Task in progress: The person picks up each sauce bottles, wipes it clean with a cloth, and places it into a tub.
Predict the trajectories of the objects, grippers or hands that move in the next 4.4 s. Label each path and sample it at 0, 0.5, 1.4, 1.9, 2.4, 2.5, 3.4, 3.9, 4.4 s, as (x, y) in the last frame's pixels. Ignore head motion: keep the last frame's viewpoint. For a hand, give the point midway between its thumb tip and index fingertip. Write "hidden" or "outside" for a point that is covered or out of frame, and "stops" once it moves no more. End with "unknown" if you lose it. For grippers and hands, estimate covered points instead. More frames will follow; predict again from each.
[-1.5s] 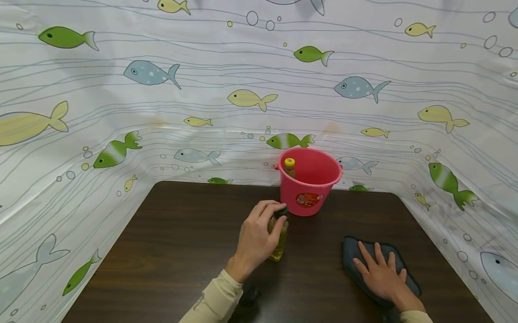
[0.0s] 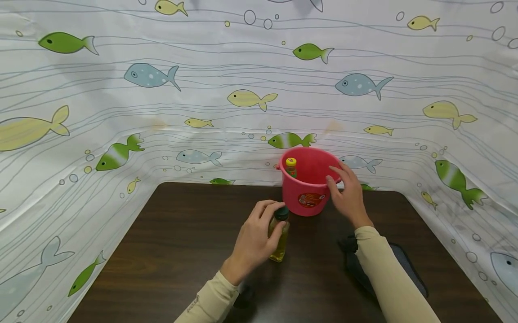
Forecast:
dark-capped bottle of yellow oil: (280, 237) (280, 236) (282, 215) (282, 175) (290, 161) (292, 159) (307, 149) (307, 166) (309, 174)
left hand: (280, 217) (280, 217) (283, 189) (282, 140) (292, 127) (295, 124) (308, 121) (307, 145) (306, 165)

